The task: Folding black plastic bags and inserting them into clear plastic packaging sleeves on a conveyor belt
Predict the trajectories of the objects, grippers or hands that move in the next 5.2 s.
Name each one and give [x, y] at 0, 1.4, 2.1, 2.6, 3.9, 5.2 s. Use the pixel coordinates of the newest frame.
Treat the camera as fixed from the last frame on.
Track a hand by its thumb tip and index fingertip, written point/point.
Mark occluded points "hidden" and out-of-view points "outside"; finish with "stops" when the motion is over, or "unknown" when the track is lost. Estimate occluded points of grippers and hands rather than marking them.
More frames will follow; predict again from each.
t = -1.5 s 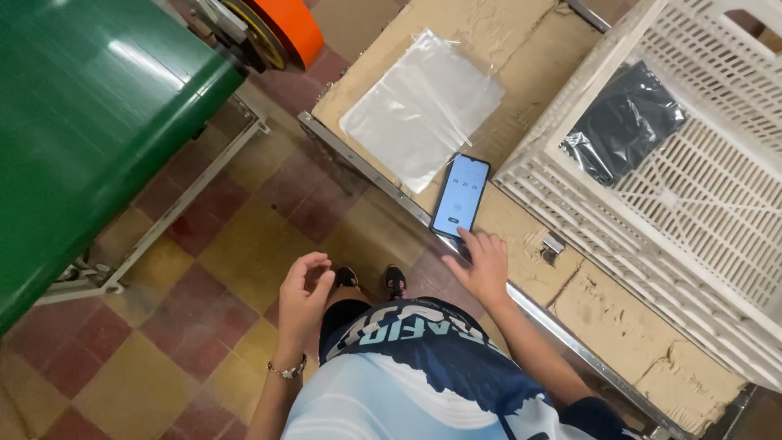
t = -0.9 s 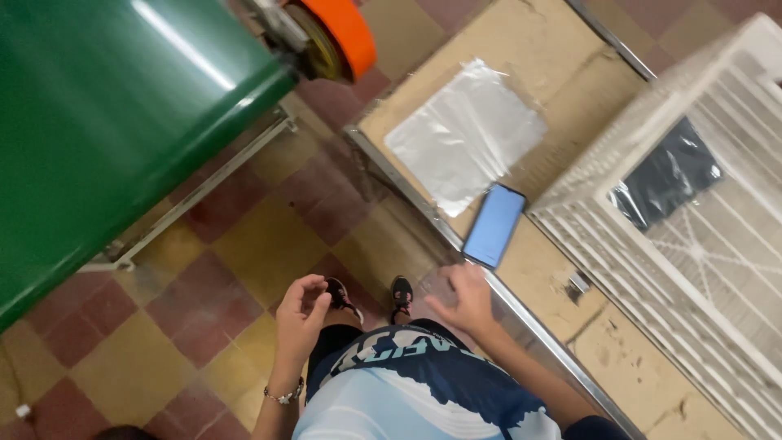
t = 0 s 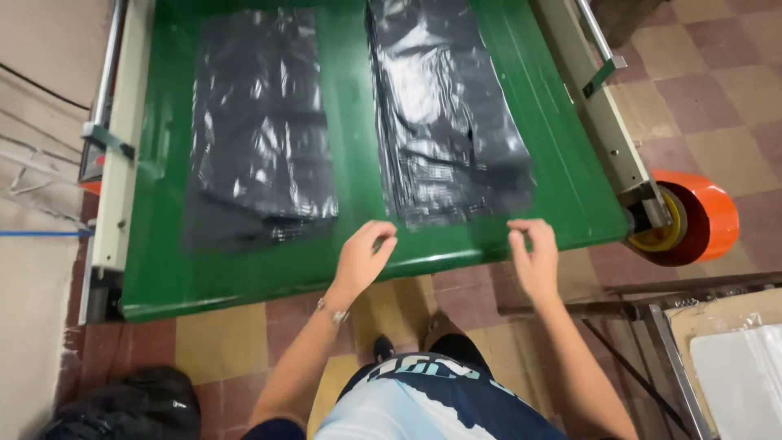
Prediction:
stack of black plastic bags: [446, 110] [453, 124] [449, 129] [457, 118] [441, 88] [451, 125]
left hand: [396, 241]/[397, 234] [464, 200]/[454, 167] [418, 272]/[427, 219] [415, 238]/[425, 217] [451, 141]/[428, 114] [364, 87]/[405, 104]
right hand: [515, 231]/[510, 227] [504, 214]/[528, 216] [507, 198]/[511, 215] [531, 190]/[549, 158] [509, 104]/[474, 97] [497, 129]/[498, 130]

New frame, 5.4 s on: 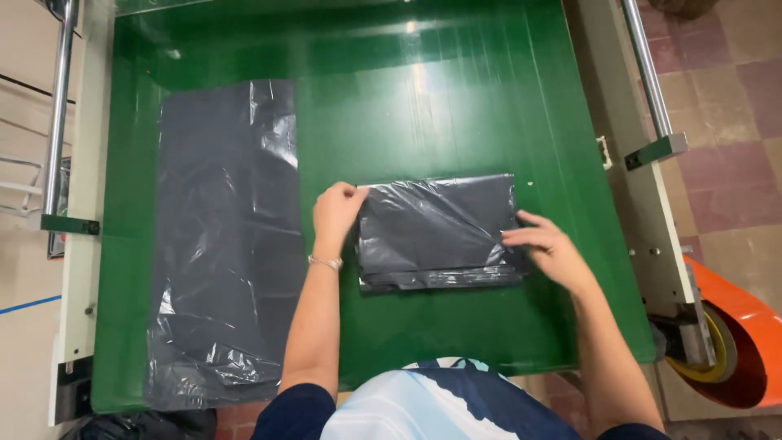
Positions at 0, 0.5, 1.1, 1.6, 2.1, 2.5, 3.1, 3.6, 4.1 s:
stack of black plastic bags: [437, 232] [433, 242] [442, 249] [481, 256] [470, 260] stops
stack of black plastic bags: [225, 242] [225, 242] [225, 242] [225, 242] [225, 242] [231, 245] [234, 214] [269, 190] [265, 188]
left hand: [369, 191]/[359, 195] [429, 247]/[393, 208] [412, 321]/[405, 323] [434, 238]/[428, 226] [324, 316]/[313, 300] [228, 404]/[193, 354] [162, 366]/[176, 338] [189, 213]/[193, 215] [166, 204]/[166, 210]
right hand: [535, 248]/[508, 243] [441, 222]/[459, 182] [419, 325]/[413, 290] [517, 270]/[500, 268] [393, 362]/[384, 333] [287, 399]/[254, 353] [280, 312]/[284, 310] [256, 139]/[281, 135] [256, 118]/[271, 101]

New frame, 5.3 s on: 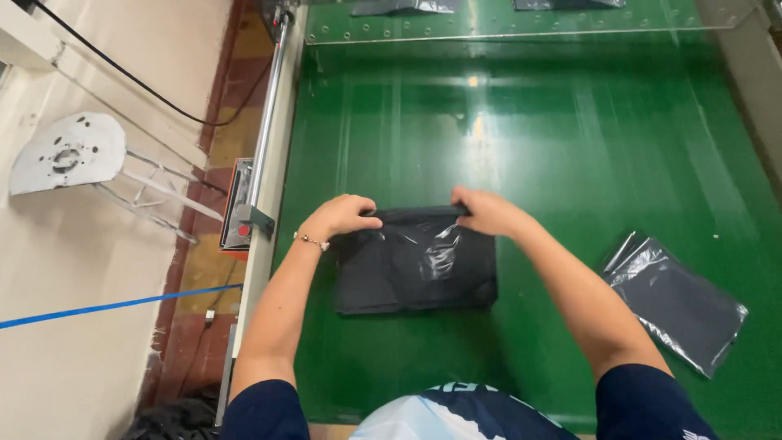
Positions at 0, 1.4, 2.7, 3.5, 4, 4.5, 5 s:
stack of black plastic bags: [415, 259] [438, 292] [659, 299] [703, 319] [704, 391] [703, 423] outside
left hand: [382, 225]/[369, 221] [431, 300]/[432, 312] [659, 262]/[637, 256] [755, 313]/[733, 289] outside/[737, 433] [751, 388]/[689, 347] outside
right hand: [460, 223]/[454, 205] [457, 365]/[438, 349] [720, 319]/[710, 295] [763, 339]/[752, 373] [711, 406]/[707, 386] outside outside

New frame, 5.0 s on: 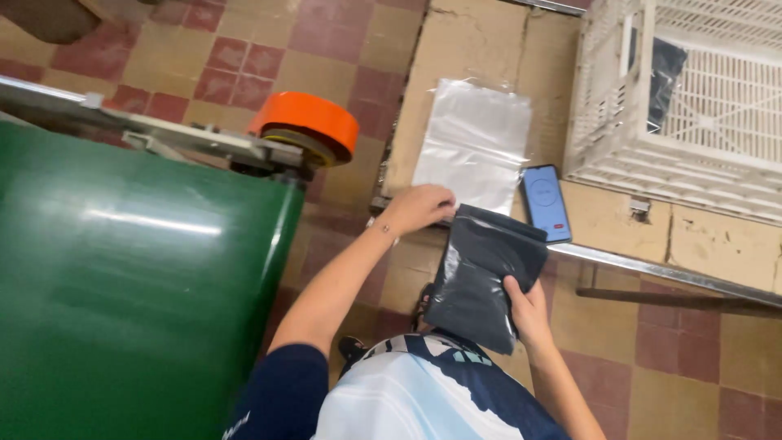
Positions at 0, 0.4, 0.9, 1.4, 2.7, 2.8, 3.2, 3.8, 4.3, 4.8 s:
stack of black plastic bags: [486, 277] [501, 267] [490, 249] [495, 247] [469, 213] [463, 210] [339, 237] [437, 166] [460, 145] [404, 185]
clear plastic sleeve: hidden hidden hidden [471, 134] [472, 129] [464, 123] [358, 158] [468, 63] outside [148, 215]
left hand: [454, 212]/[452, 205] [452, 187]/[449, 183] [460, 180]/[456, 179] [456, 177]/[454, 176] [461, 156]/[464, 156] [451, 154]/[455, 150] [303, 167]/[319, 155] [456, 27]/[467, 31] outside [66, 251]/[55, 251]
right hand: [512, 275]/[514, 265] [526, 264]/[525, 258] [512, 243]/[512, 240] [516, 240]/[517, 239] [477, 198]/[478, 177] [474, 200]/[469, 175] [348, 209]/[341, 195] [450, 156]/[453, 144] [473, 138]/[472, 129] [415, 171]/[413, 156]

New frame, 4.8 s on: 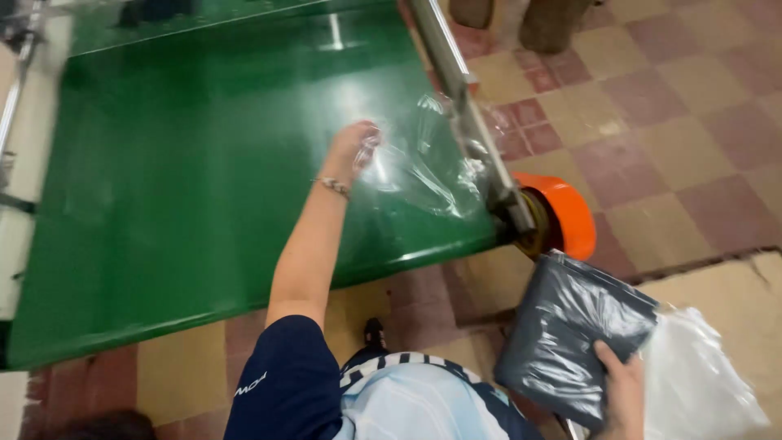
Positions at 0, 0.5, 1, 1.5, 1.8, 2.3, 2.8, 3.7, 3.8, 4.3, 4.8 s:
stack of black plastic bags: [577, 339] [412, 259] [406, 247] [356, 236] [354, 223] [367, 216] [378, 228] [406, 308] [453, 357] outside outside
clear plastic sleeve: [424, 159] [330, 127] [345, 154] [349, 157] [351, 154] [386, 183] [387, 209] [379, 273] [429, 313] outside outside
left hand: [376, 130]/[373, 124] [362, 168]/[360, 168] [377, 181]/[374, 181] [376, 182]/[382, 183] [318, 186]/[311, 183] [314, 261]/[314, 254] [334, 229]/[332, 237] [391, 291]/[384, 311] [436, 344]/[427, 366] outside outside
right hand: [599, 342]/[606, 331] [430, 255]/[435, 246] [424, 246]/[429, 241] [369, 224]/[372, 203] [390, 195]/[394, 202] [407, 238]/[410, 237] [419, 247]/[423, 241] [390, 329]/[418, 266] [462, 381]/[470, 333] outside outside

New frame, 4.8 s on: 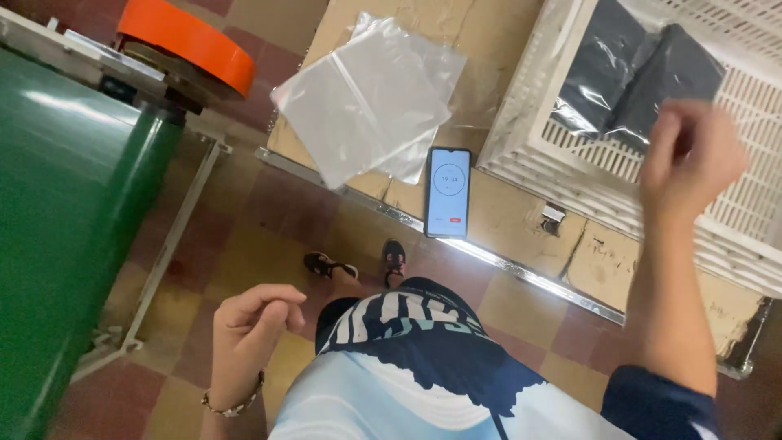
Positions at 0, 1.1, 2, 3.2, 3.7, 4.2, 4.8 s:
pile of clear plastic sleeves: [369, 100] [369, 100] [366, 110] [381, 124] [382, 123] stops
left hand: [283, 303]/[303, 303] [187, 348]/[183, 350] [347, 175]/[324, 157] [380, 66]/[377, 57] [377, 57]/[377, 47] [379, 48]/[378, 49] [385, 44]/[387, 45]
right hand: [682, 119]/[662, 119] [420, 214]/[419, 205] [394, 95]/[424, 67] [394, 61]/[394, 49] [394, 54]/[397, 52] [389, 67]/[399, 58] [394, 53]/[398, 40]

